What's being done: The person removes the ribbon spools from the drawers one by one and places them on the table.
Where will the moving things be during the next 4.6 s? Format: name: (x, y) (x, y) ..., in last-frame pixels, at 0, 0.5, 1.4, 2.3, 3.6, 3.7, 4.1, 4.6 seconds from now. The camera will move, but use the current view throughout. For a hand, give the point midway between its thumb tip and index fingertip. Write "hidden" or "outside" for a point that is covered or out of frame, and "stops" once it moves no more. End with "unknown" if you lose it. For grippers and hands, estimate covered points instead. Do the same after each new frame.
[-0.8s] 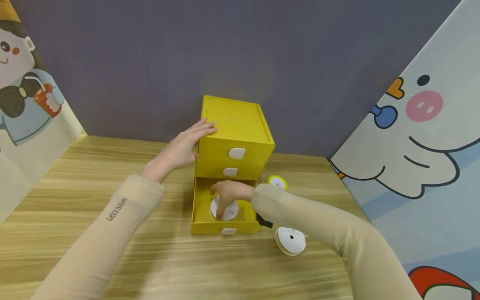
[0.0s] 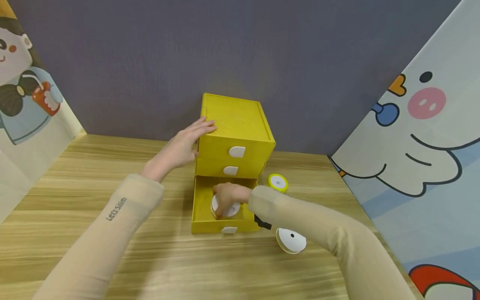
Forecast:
large white ribbon spool: (224, 206) (233, 196) (280, 222) (300, 269) (303, 278) stops
right hand: (217, 209) (223, 198) (277, 226) (299, 275) (273, 253) (261, 250) (230, 235) (224, 232)

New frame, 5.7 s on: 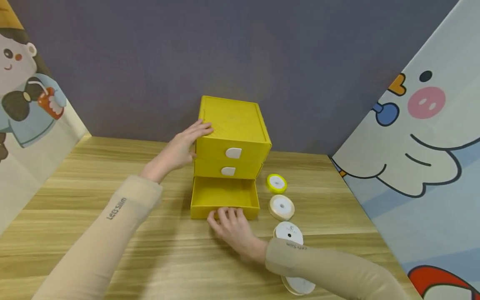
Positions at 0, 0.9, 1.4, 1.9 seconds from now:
yellow drawer with white handle: (225, 201) (224, 188) (224, 186) hidden
right hand: (219, 217) (216, 198) (217, 190) unknown

